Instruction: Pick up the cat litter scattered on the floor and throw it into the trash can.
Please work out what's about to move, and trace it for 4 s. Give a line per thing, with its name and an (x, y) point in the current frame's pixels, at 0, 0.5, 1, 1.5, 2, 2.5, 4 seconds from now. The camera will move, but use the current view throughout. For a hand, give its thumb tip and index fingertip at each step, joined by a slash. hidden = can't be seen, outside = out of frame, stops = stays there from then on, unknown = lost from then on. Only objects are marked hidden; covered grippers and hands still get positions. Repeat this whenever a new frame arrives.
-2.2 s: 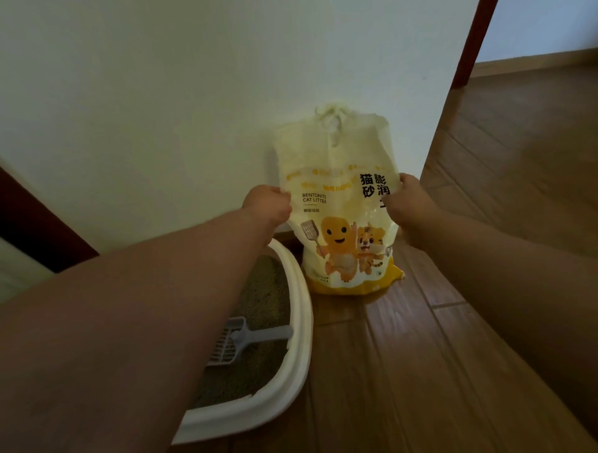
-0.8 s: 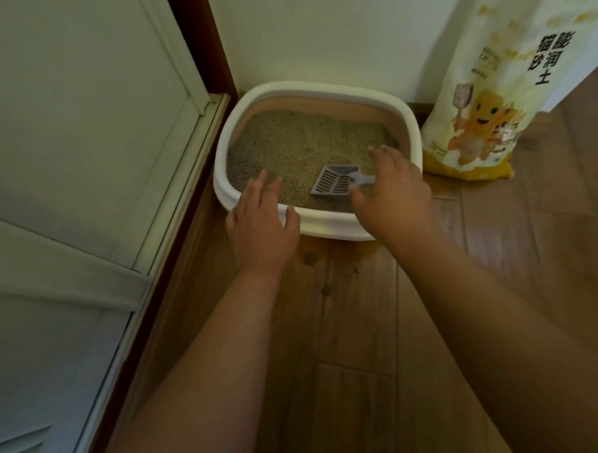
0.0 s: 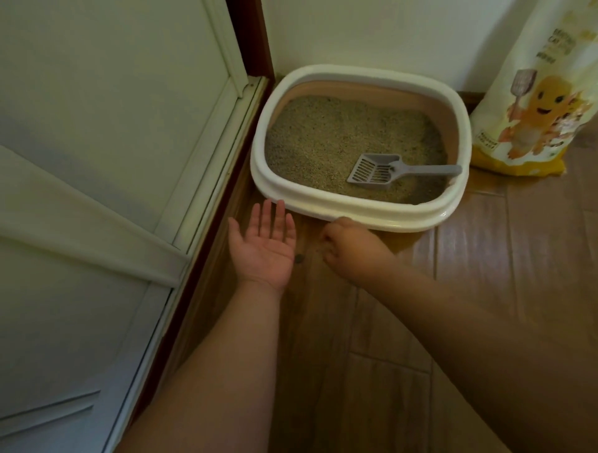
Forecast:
gray-brown litter clump: hidden hidden hidden (319, 190) (319, 199) (328, 201) (317, 194)
tiny litter fragment: (392, 262) (392, 262) (392, 262) (392, 262) hidden hidden (325, 204)
left hand: (239, 214)/(266, 206) (243, 193)/(269, 186) (233, 170)/(259, 162) (298, 150)/(338, 143) (300, 160)/(336, 153) (311, 162)/(347, 156) (297, 157)/(331, 147)
right hand: (322, 249)/(321, 241) (297, 271)/(287, 256) (303, 226)/(301, 222) (329, 181)/(331, 174) (364, 258)/(362, 255) (394, 275)/(388, 270) (358, 287)/(353, 276)

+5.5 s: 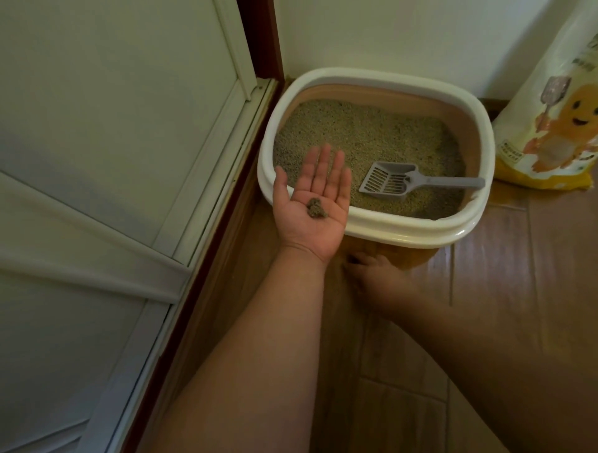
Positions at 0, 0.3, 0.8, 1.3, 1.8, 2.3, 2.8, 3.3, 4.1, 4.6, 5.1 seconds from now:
gray-brown litter clump: (315, 204) (310, 205) (320, 194) (333, 189) (306, 173) (325, 184) (307, 185) (315, 178) (344, 178) hidden hidden
gray-brown litter clump: (316, 212) (313, 213) (320, 202) (335, 196) (309, 179) (327, 188) (311, 189) (318, 184) (346, 184) hidden hidden
large gray-brown litter clump: hidden hidden (365, 185) (350, 181) (320, 162) (338, 174) (321, 176) (328, 168) (358, 169) (388, 139) outside
left hand: (290, 165)/(327, 154) (287, 166)/(324, 156) (294, 155)/(333, 140) (309, 149)/(351, 134) (279, 133)/(317, 115) (300, 139)/(337, 126) (285, 142)/(321, 131) (289, 135)/(325, 118) (321, 132)/(357, 113) (340, 95)/(388, 72) outside
right hand: (356, 281)/(341, 261) (359, 278)/(352, 269) (358, 200)/(361, 174) (352, 195)/(352, 157) (362, 243)/(359, 234) (394, 291)/(389, 268) (377, 287)/(373, 290) (363, 185)/(366, 188) (448, 109)/(403, 114) (526, 51)/(452, 60) unknown

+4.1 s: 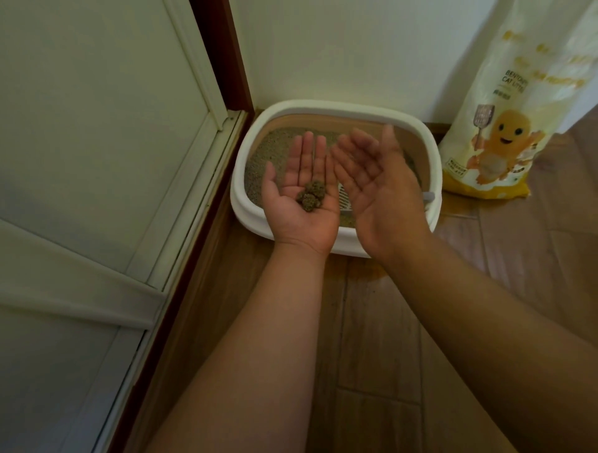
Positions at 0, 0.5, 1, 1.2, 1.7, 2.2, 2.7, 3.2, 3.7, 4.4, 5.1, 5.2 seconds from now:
large gray-brown litter clump: (316, 190) (334, 166) outside hidden hidden hidden hidden hidden hidden hidden hidden hidden
left hand: (280, 159)/(311, 141) (292, 128)/(332, 108) outside unknown
right hand: (382, 137)/(349, 142) (431, 92)/(381, 98) outside unknown

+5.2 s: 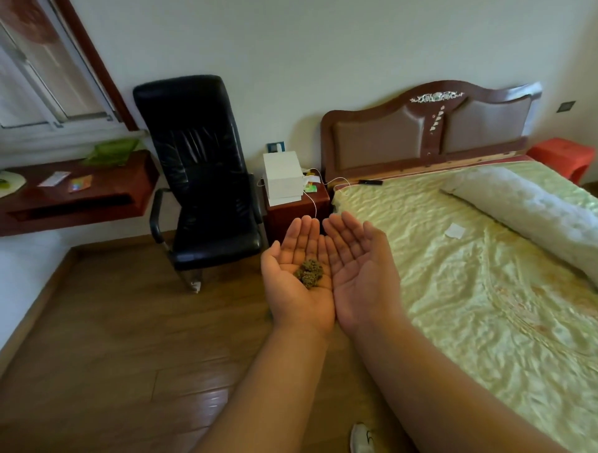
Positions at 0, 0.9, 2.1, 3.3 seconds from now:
large gray-brown litter clump: (313, 269) (282, 158) (294, 208) (301, 294)
left hand: (284, 243)/(308, 222) (265, 144)/(278, 133) (282, 202)/(288, 197) (294, 291)/(298, 289)
right hand: (363, 226)/(339, 216) (308, 132)/(298, 127) (301, 192)/(295, 191) (300, 286)/(296, 287)

